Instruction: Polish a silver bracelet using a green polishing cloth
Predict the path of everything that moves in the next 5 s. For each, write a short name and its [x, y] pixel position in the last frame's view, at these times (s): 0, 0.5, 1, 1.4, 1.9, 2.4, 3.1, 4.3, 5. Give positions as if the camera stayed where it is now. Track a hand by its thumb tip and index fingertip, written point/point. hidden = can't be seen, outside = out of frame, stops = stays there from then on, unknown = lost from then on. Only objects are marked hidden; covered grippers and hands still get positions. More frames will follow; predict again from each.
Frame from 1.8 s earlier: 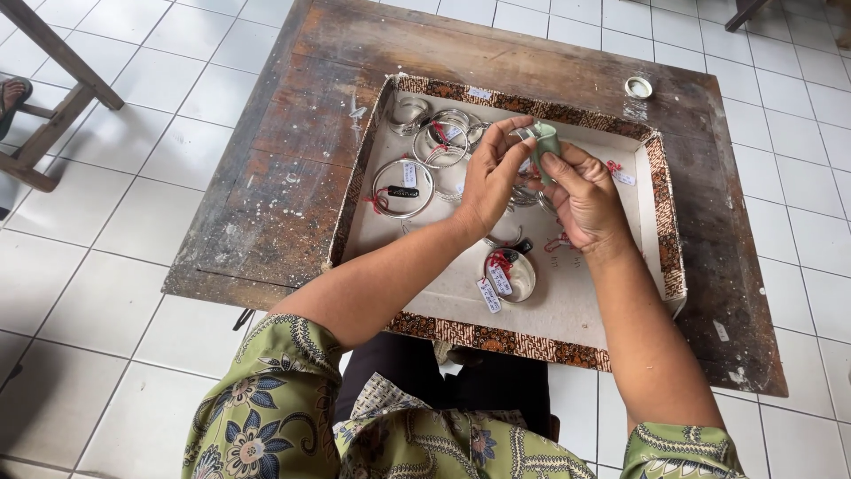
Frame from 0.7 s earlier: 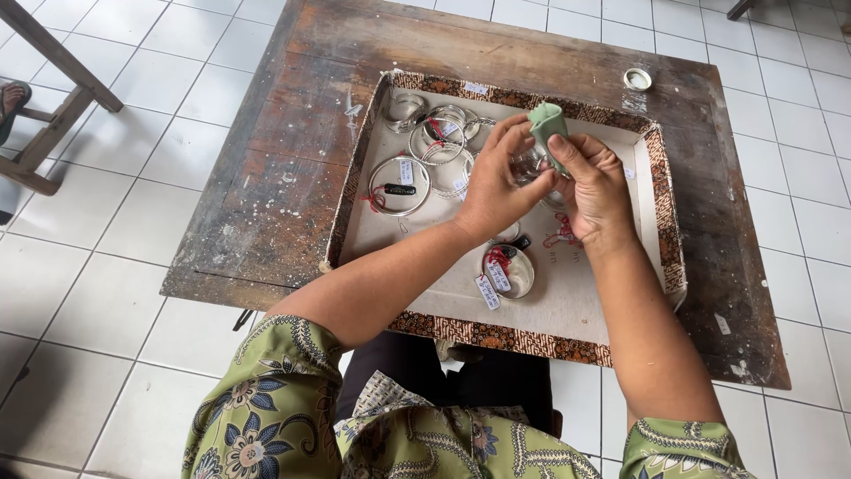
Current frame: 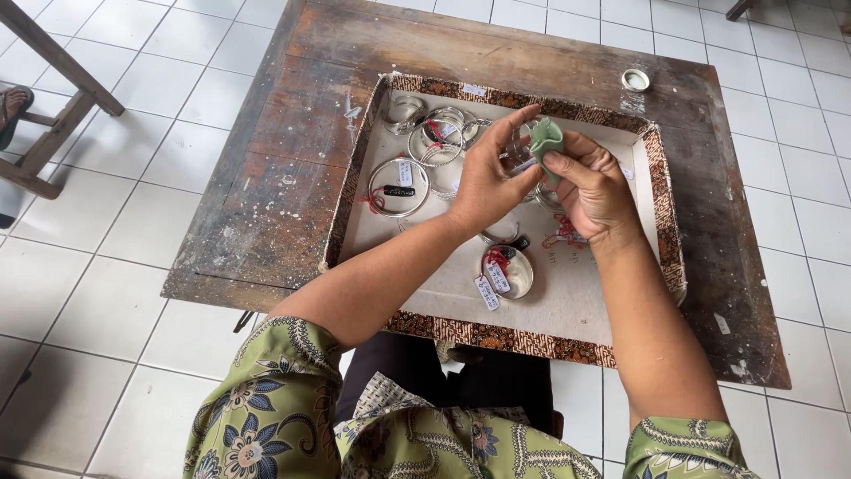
left hand: [547, 159]/[536, 104] [549, 156]/[537, 99] [547, 160]/[533, 100] [549, 158]/[538, 102] [539, 170]/[547, 117] [541, 176]/[538, 99] [539, 159]/[501, 85] [537, 172]/[513, 82] [530, 173]/[512, 83]
right hand: [540, 150]/[541, 133] [542, 146]/[545, 135] [536, 151]/[541, 136] [540, 151]/[547, 139] [550, 141]/[550, 143] [557, 137]/[552, 136] [547, 152]/[548, 137] [552, 142]/[553, 136] [548, 143]/[547, 134]

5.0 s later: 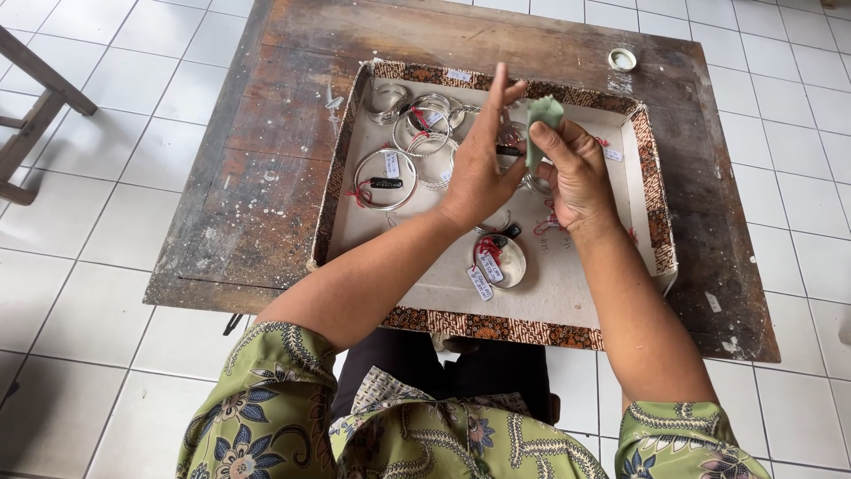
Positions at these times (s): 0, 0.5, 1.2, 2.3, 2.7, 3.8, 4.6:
green polishing cloth: [543, 122] [546, 118] [547, 122] [548, 126] [575, 114] [543, 131] [545, 131]
left hand: [519, 160]/[497, 67] [531, 167]/[502, 73] [524, 167]/[501, 70] [534, 152]/[519, 91] [534, 142]/[516, 91] [544, 155]/[528, 106] [518, 145]/[508, 88]
right hand: [535, 129]/[534, 119] [540, 122]/[538, 121] [541, 125]/[542, 119] [533, 133]/[538, 121] [565, 110]/[565, 108] [539, 124]/[544, 135] [536, 133]/[538, 123]

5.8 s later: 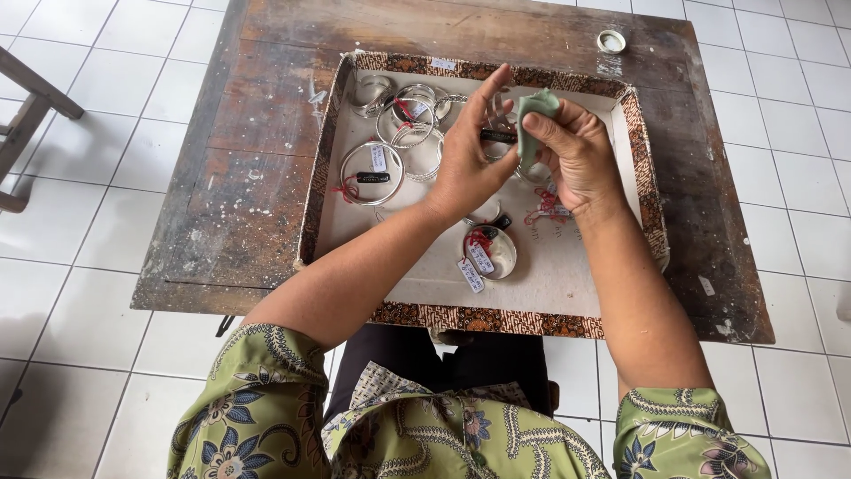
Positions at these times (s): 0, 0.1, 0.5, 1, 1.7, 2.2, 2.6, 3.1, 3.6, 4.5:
green polishing cloth: [533, 120] [528, 118] [532, 120] [531, 123] [521, 124] [533, 116] [537, 134] [538, 115] [550, 108] [504, 141]
silver cuff bracelet: [504, 122] [504, 124] [506, 127] [495, 109] [497, 118] [525, 101] [529, 139] hidden hidden hidden
wide silver cuff bracelet: [374, 94] [374, 94] [374, 94] [374, 94] [374, 94] [374, 94] [373, 92] [458, 58] [486, 103] [525, 133]
left hand: [521, 145]/[505, 71] [532, 149]/[509, 73] [525, 151]/[521, 82] [506, 131]/[488, 66] [516, 130]/[500, 69] [514, 130]/[494, 43] [375, 101]/[387, 95] [453, 78]/[444, 30] [463, 85]/[492, 74] [499, 119]/[514, 105]
right hand: [526, 119]/[525, 107] [527, 115]/[531, 113] [528, 115]/[527, 110] [521, 124]/[527, 93] [522, 121]/[538, 106] [532, 110]/[534, 104] [535, 137]/[539, 138] [536, 107]/[546, 97] [555, 100]/[560, 87] [497, 128]/[518, 99]

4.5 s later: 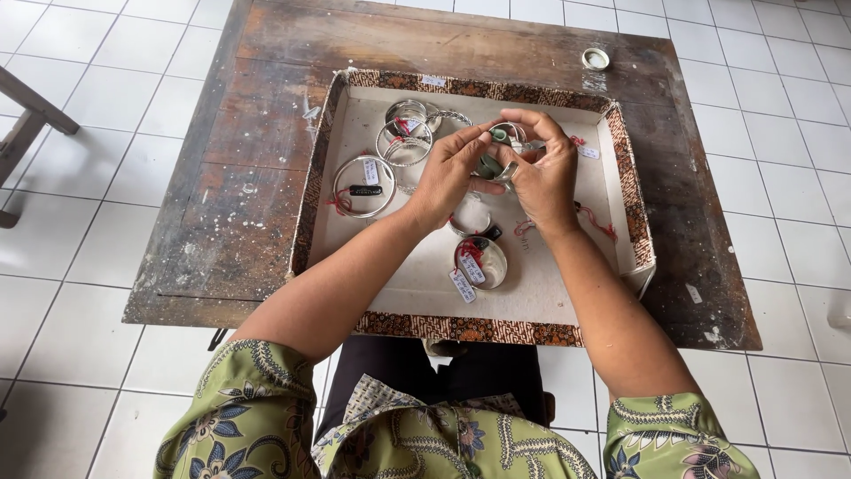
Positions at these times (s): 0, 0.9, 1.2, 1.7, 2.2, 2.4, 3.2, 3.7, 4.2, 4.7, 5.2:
green polishing cloth: [493, 154] [502, 148] [501, 148] [503, 144] [501, 151] [503, 153] [504, 144] [516, 172] [501, 145] [497, 143] [531, 150]
wide silver cuff bracelet: [512, 146] [504, 150] [501, 151] [509, 145] [497, 153] [493, 155] [515, 139] [531, 153] [518, 145] [514, 141] [510, 156]
left hand: [487, 133]/[502, 120] [515, 138]/[516, 117] [511, 141]/[511, 119] [521, 168]/[507, 109] [509, 129]/[500, 116] [506, 119]/[507, 120] [520, 181]/[520, 82] [522, 181]/[545, 108] [516, 179]/[521, 87] [527, 166]/[498, 87] [505, 134]/[508, 143]
right hand: [486, 143]/[505, 114] [512, 130]/[515, 133] [509, 128]/[511, 133] [496, 141]/[512, 120] [517, 129]/[519, 145] [516, 131]/[522, 148] [505, 134]/[527, 126] [501, 164]/[495, 167] [498, 140]/[522, 144] [495, 137]/[519, 145] [516, 126]/[532, 140]

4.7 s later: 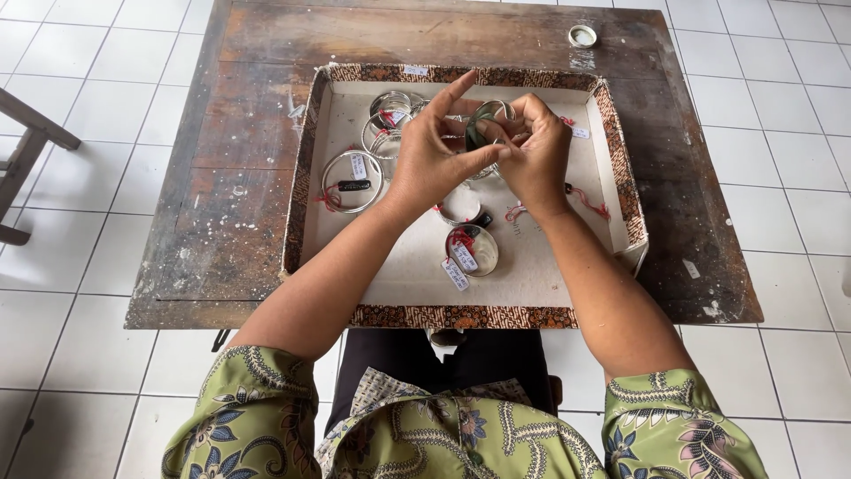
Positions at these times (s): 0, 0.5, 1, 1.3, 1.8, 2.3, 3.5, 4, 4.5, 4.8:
green polishing cloth: [480, 129] [513, 133] [493, 125] [484, 130] [499, 159] [483, 129] [509, 123] [497, 128] [517, 121] [521, 116]
wide silver cuff bracelet: [492, 125] [487, 140] [496, 128] [491, 122] [495, 135] [486, 128] [493, 125] [470, 112] [488, 117] [496, 116]
left hand: [509, 150]/[476, 72] [485, 118]/[490, 127] [501, 153]/[495, 95] [505, 160]/[501, 84] [488, 160]/[521, 109] [493, 156]/[491, 91] [502, 153]/[493, 104] [465, 102]/[468, 78] [476, 124]/[473, 88] [493, 142]/[487, 125]
right hand: [478, 122]/[502, 129] [496, 110]/[512, 123] [492, 108]/[520, 112] [482, 117]/[505, 122] [481, 140]/[481, 153] [476, 120]/[493, 126] [506, 102]/[512, 114] [491, 105]/[488, 107] [518, 94]/[507, 112] [524, 91]/[516, 110]

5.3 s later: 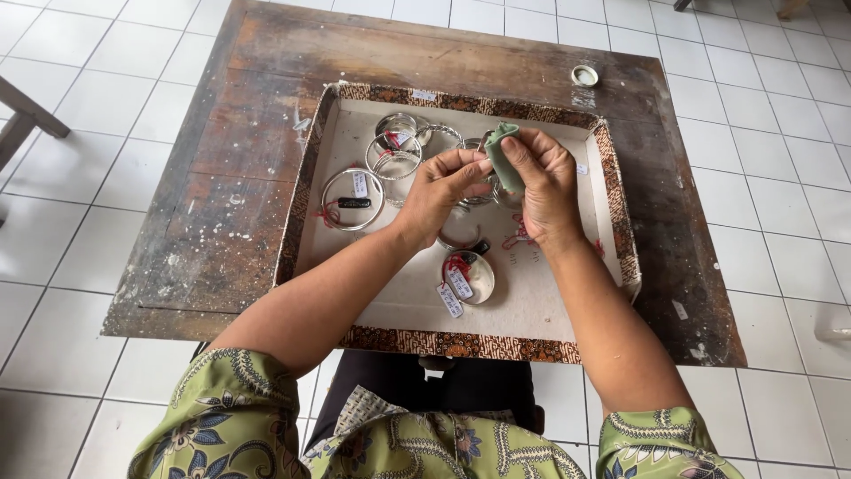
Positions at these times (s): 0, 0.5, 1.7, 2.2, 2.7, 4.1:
wide silver cuff bracelet: [492, 153] [487, 135] [492, 141] [493, 127] [497, 126] [483, 142]
left hand: [495, 162]/[493, 162] [484, 152]/[489, 153] [499, 169]/[499, 162] [483, 154]/[481, 154] [484, 151]/[482, 153] [500, 166]/[478, 119]
right hand: [501, 135]/[501, 134] [490, 151]/[494, 135] [509, 135]/[506, 150] [499, 144]/[491, 141] [503, 143]/[497, 147] [497, 146]/[495, 156]

